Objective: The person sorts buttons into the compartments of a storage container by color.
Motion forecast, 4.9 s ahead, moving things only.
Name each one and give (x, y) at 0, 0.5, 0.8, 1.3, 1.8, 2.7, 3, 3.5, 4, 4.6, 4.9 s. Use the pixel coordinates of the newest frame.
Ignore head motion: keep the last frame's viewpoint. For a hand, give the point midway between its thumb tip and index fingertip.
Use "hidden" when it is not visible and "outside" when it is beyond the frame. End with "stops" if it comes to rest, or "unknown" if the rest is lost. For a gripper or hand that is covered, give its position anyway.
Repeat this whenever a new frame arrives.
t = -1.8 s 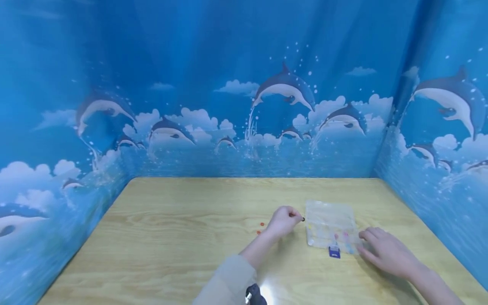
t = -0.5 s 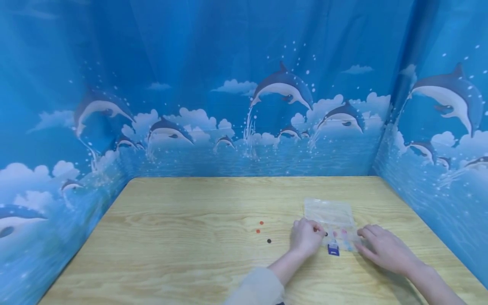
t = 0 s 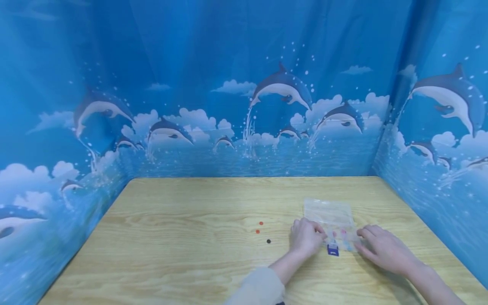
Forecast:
orange button: (262, 224) (262, 224) (262, 224) hidden hidden hidden (262, 224) (262, 224) (262, 223) (262, 218) (267, 215)
left hand: (325, 236) (309, 221) (298, 215) (281, 212) (266, 214) (261, 221) (260, 223) (261, 224) (260, 224) (261, 217) (266, 214)

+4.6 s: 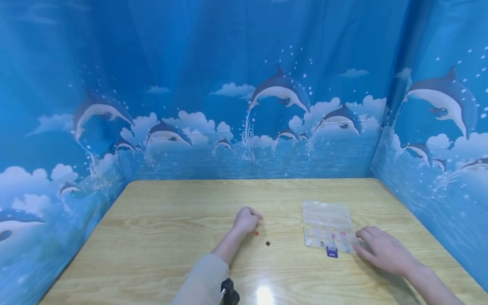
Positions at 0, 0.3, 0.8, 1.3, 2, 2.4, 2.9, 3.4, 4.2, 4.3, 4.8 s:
orange button: (262, 219) (266, 217) (278, 214) (296, 216) (312, 221) (316, 221) (321, 221) (322, 223) (321, 230) stops
left hand: (260, 219) (265, 216) (277, 213) (294, 215) (311, 221) (314, 221) (319, 220) (320, 223) (318, 221) (316, 220) (305, 213)

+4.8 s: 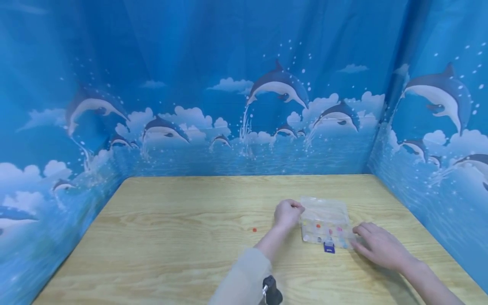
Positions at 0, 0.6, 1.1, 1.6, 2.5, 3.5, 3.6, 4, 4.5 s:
left hand: (303, 209) (285, 207) (270, 209) (258, 211) (253, 224) (254, 231) (254, 231) (252, 229) (251, 225)

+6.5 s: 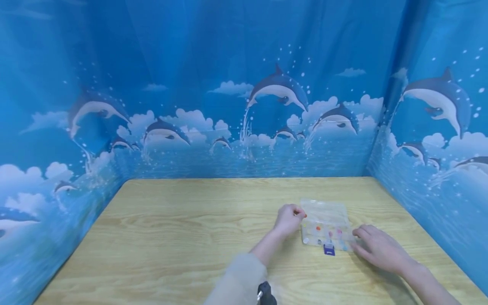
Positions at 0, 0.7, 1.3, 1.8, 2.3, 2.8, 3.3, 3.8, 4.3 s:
orange button: (306, 217) (318, 223) (320, 226) stops
left hand: (304, 216) (318, 222) (320, 225) (312, 216) (297, 213) (282, 221) (274, 233) (267, 239) (266, 241)

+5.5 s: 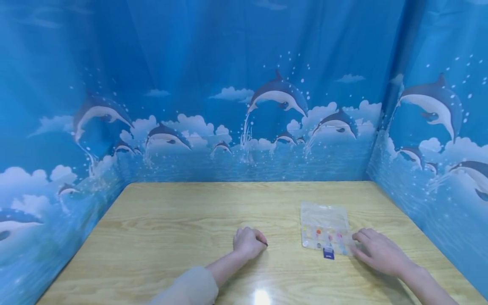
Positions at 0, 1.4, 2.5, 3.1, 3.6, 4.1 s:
black button: (267, 246) (269, 229) (301, 227) (316, 233) (321, 235) (322, 239)
left hand: (265, 246) (266, 230) (300, 227) (314, 233) (319, 236) (322, 238)

